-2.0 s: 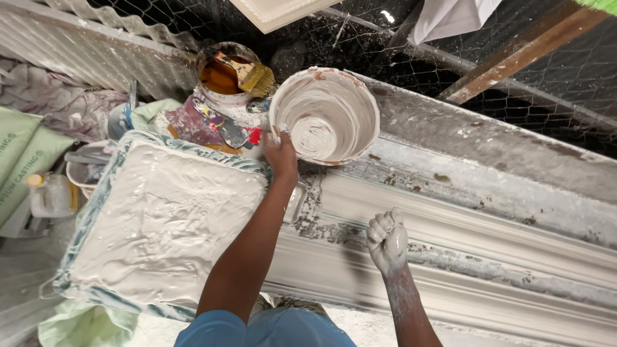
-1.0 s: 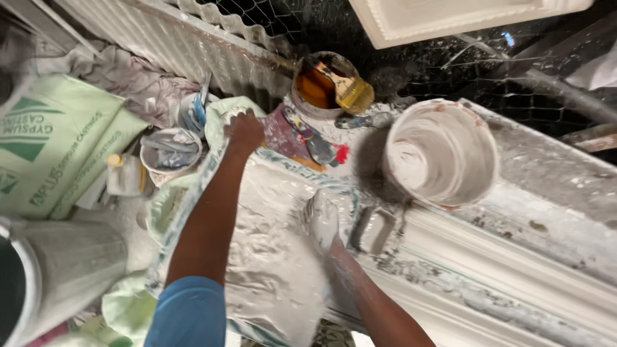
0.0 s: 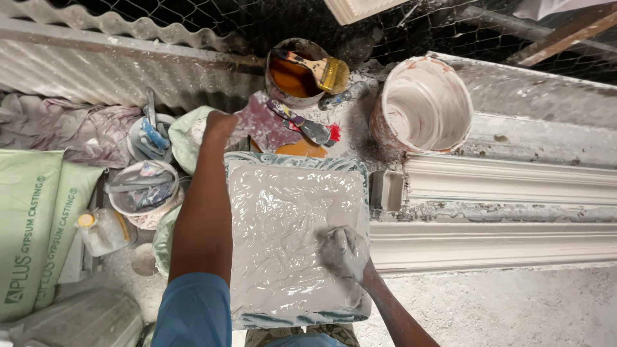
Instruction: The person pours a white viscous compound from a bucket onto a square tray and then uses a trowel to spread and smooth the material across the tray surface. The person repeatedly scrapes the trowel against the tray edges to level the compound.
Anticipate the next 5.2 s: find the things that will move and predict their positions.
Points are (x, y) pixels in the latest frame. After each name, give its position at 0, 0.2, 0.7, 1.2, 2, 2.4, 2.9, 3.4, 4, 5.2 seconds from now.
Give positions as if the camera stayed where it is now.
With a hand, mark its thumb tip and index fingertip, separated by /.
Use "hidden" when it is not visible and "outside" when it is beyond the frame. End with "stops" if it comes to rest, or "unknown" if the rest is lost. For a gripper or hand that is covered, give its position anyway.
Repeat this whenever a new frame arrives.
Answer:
maroon plastic scraper: (260, 125) (252, 125) (173, 120) (128, 200) outside outside outside outside (152, 315) (136, 328)
left hand: (244, 110)/(238, 119) (232, 116)/(232, 123) (169, 134)/(149, 124) (88, 216)/(63, 217) outside/(152, 326) outside/(152, 332) outside/(134, 342) outside/(131, 336) (145, 321)/(137, 306) (133, 329)/(125, 318)
right hand: (337, 234)/(331, 235) (342, 231)/(336, 231) (338, 222)/(331, 224) (324, 227)/(320, 226) (317, 285)/(315, 251) (277, 294)/(274, 260) (239, 293)/(237, 257) (245, 266)/(252, 234) (249, 243)/(248, 233) (254, 274)/(251, 235)

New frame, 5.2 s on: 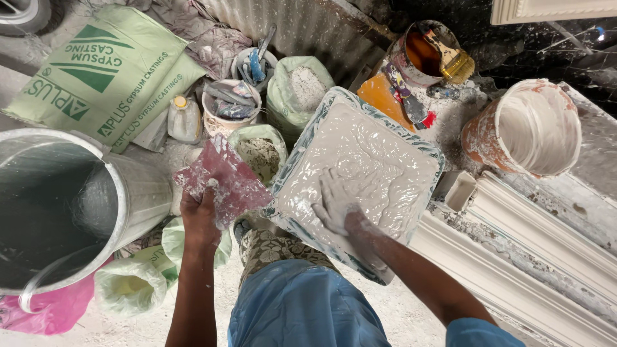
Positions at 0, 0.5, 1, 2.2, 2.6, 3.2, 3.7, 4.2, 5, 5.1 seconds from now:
maroon plastic scraper: (222, 181) (225, 178) (231, 183) (261, 170) (259, 174) (277, 169) (293, 168) (292, 173) (304, 179) (308, 179)
left hand: (213, 184)/(211, 174) (216, 184)/(215, 172) (223, 187)/(221, 175) (250, 173)/(248, 161) (251, 178)/(249, 164) (269, 173)/(267, 160) (282, 172)/(282, 159) (282, 177)/(281, 163) (296, 180)/(294, 167) (301, 181)/(299, 167)
right hand: (311, 202)/(322, 172) (287, 209)/(284, 179) (311, 135)/(323, 109) (390, 96)/(376, 101) (370, 91)/(363, 93) (376, 138)/(407, 131) (393, 175)/(427, 167) (380, 193)/(402, 180) (377, 239)/(382, 216) (368, 250)/(375, 227)

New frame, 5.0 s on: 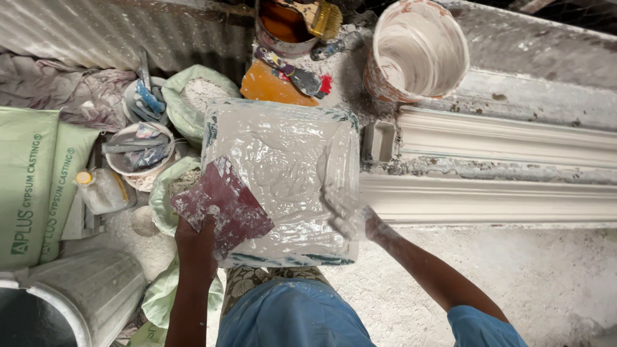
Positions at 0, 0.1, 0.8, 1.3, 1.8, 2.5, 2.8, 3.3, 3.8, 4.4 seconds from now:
maroon plastic scraper: (222, 206) (225, 205) (210, 236) (217, 237) (221, 233) (215, 228) (207, 225) (251, 168) (246, 167) (198, 223)
left hand: (213, 212)/(206, 199) (217, 212)/(211, 197) (199, 244)/(192, 223) (206, 245)/(200, 223) (211, 239)/(205, 217) (203, 235)/(198, 213) (198, 235)/(196, 218) (255, 188)/(246, 174) (264, 169)/(249, 156) (220, 228)/(204, 218)
right hand: (331, 215)/(325, 193) (329, 228)/(325, 205) (338, 191)/(325, 195) (329, 233)/(342, 210) (285, 248)/(306, 219) (333, 215)/(361, 197) (349, 175)/(348, 170) (323, 147)/(314, 159) (330, 174)/(324, 171) (261, 217)/(250, 186)

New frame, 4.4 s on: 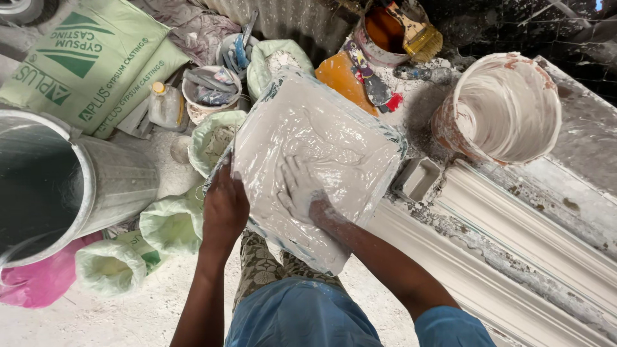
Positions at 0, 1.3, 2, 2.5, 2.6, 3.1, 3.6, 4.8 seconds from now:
maroon plastic scraper: (222, 162) (224, 158) (234, 125) (248, 132) (249, 131) (248, 137) (254, 136) (329, 196)
left hand: (238, 176)/(230, 161) (228, 180)/(228, 165) (225, 145)/(232, 131) (234, 149)/(244, 138) (235, 149)/(244, 139) (230, 156)/(240, 147) (233, 157)/(242, 151) (305, 209)/(318, 203)
right hand: (277, 194)/(284, 163) (317, 155)/(350, 142) (298, 171)/(323, 158) (318, 184)/(335, 171) (331, 188)/(346, 178) (419, 185)/(389, 195) (308, 203)/(347, 195) (337, 249)/(367, 243)

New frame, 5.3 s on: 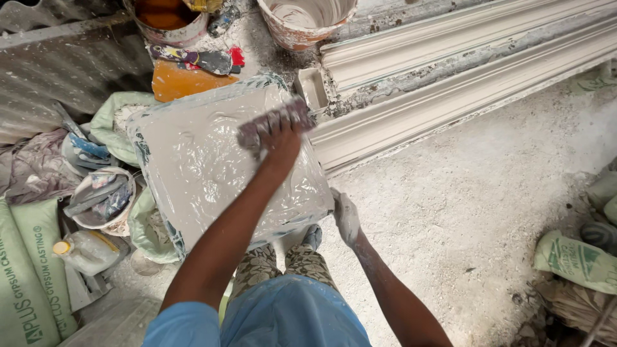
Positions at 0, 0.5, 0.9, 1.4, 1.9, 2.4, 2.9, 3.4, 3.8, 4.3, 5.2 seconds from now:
maroon plastic scraper: (276, 125) (297, 190) (292, 170) (301, 217) (215, 240) (279, 202) (230, 224) (308, 210) (320, 216) (330, 210) (153, 256)
left hand: (301, 129)/(298, 110) (310, 203)/(319, 184) (314, 176)/(313, 174) (313, 230)/(316, 219) (240, 249)/(224, 240) (293, 226)/(281, 216) (248, 244)/(232, 233) (326, 214)/(316, 203) (339, 222)/(332, 210) (326, 230)/(330, 203) (162, 288)/(151, 269)
right hand: (345, 193)/(326, 188) (346, 193)/(329, 191) (337, 181)/(321, 182) (333, 187)/(318, 190) (326, 193)/(314, 202) (338, 166)/(343, 182) (311, 161)/(311, 174) (311, 186)/(295, 194) (310, 190)/(302, 204) (330, 143)/(332, 157) (197, 202)/(200, 206)

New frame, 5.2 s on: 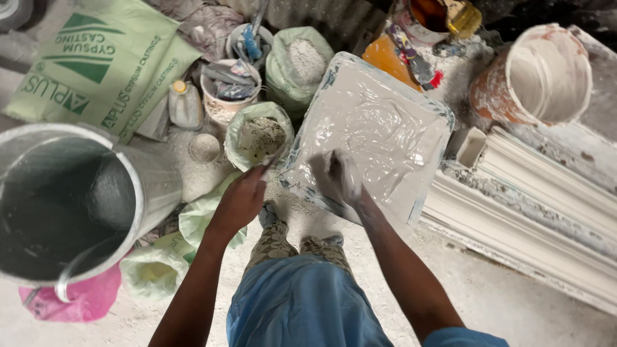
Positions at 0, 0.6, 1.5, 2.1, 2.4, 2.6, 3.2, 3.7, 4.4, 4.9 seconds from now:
maroon plastic scraper: (275, 158) (289, 183) (332, 81) (341, 88) (317, 81) (342, 77) (311, 138) (295, 146) (309, 135) (300, 140)
left hand: (260, 184)/(264, 165) (282, 198)/(300, 193) (338, 90)/(351, 82) (340, 98)/(354, 102) (313, 88)/(333, 91) (345, 88)/(362, 82) (308, 150)/(321, 149) (284, 160)/(299, 163) (298, 154)/(323, 141) (278, 161)/(282, 151)
right hand: (329, 152)/(324, 156) (334, 204)/(334, 203) (340, 207)/(339, 209) (361, 217)/(356, 221) (359, 213)/(355, 215) (362, 216)/(359, 219) (361, 208)/(358, 211) (362, 206)/(357, 209) (364, 204)/(358, 205) (303, 201)/(307, 190)

